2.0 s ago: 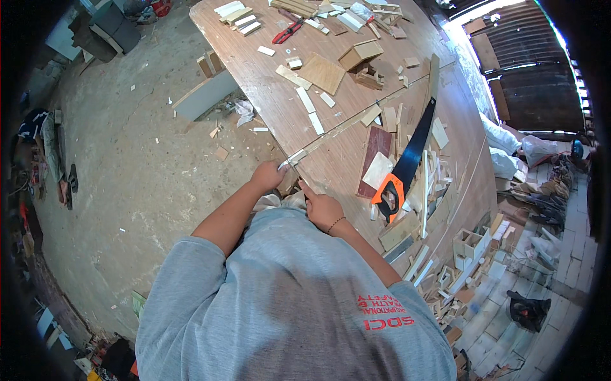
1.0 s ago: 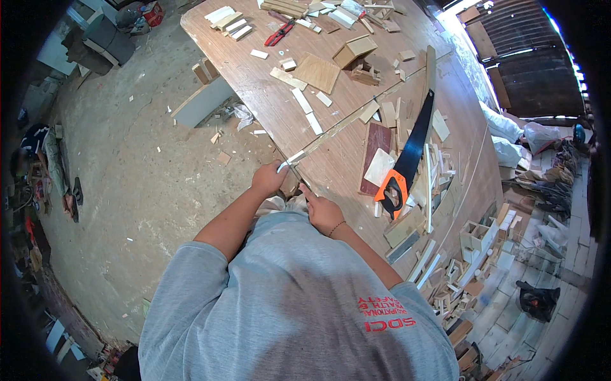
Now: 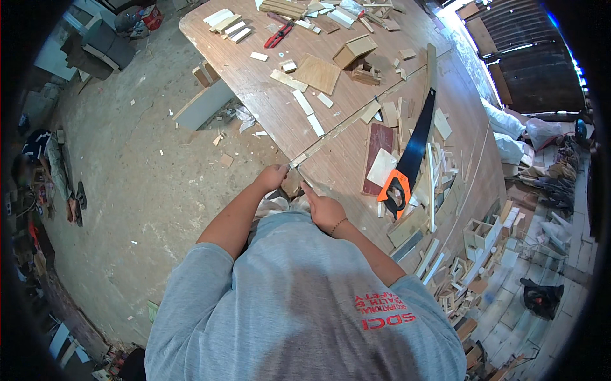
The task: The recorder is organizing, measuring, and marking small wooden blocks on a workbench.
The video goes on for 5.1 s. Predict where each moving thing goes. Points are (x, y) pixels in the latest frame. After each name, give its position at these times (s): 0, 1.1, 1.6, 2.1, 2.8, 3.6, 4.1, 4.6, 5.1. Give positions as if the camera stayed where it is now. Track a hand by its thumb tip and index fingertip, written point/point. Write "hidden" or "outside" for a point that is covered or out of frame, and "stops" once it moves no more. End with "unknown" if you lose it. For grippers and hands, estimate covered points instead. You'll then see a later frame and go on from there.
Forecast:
hand saw with orange handle: (411, 158) (411, 158) (411, 158) (411, 158) (411, 158) (411, 158) (413, 155) (396, 146) (287, 160)
long thin metal file: (302, 179) (304, 182) (297, 172) (291, 162) (302, 178) (345, 140) stops
right hand: (311, 203)/(305, 184) (316, 204)/(307, 186) (310, 195)/(302, 178) (303, 184)/(295, 168) (314, 200)/(307, 183) (341, 177)/(350, 158) (377, 204)/(387, 192) (392, 209)/(393, 210) (322, 201)/(324, 198)

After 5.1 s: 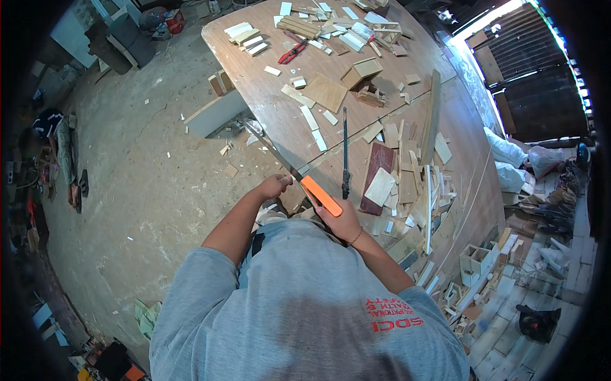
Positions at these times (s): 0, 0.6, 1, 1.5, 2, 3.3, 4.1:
hand saw with orange handle: (289, 168) (291, 177) (288, 178) (288, 174) (295, 179) (323, 217) (303, 168)
right hand: (319, 211)/(321, 209) (312, 223)/(318, 220) (302, 232)/(312, 228) (303, 229)/(312, 202) (313, 233)/(318, 205) (344, 273)/(348, 247) (336, 215)/(335, 191)

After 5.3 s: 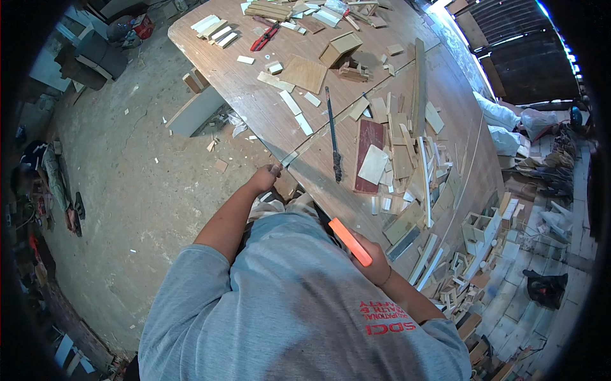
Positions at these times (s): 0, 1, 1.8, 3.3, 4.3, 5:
hand saw with orange handle: (316, 202) (303, 192) (273, 161) (403, 135) stops
small pale wooden strip: (286, 161) (288, 162) (289, 162) (261, 154) (267, 140) (256, 142)
left hand: (279, 165)/(279, 175) (281, 166)/(280, 176) (284, 166)/(283, 175) (258, 162)/(264, 168) (257, 154)/(265, 155) (254, 158)/(254, 147)
right hand: (349, 256)/(347, 229) (343, 244)/(337, 214) (306, 202)/(301, 177) (373, 172)/(381, 155) (337, 180)/(343, 168) (339, 172)/(344, 165)

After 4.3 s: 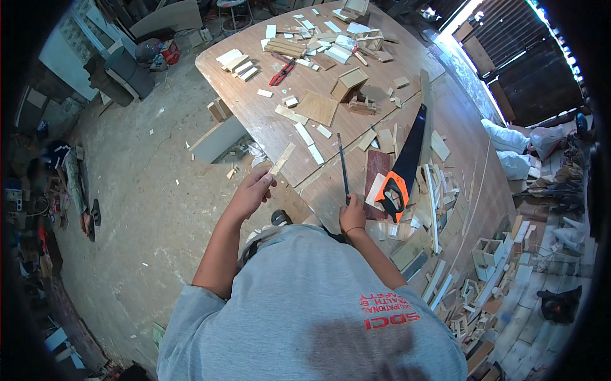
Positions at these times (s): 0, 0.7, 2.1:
long thin metal file: (344, 171) (347, 169) (310, 177)
small pale wooden strip: (280, 164) (271, 166) (297, 188)
left hand: (270, 176)/(277, 178) (268, 181)/(269, 171) (292, 194)/(288, 193)
right hand: (346, 206)/(351, 196) (348, 200)/(353, 193) (324, 206)/(323, 199)

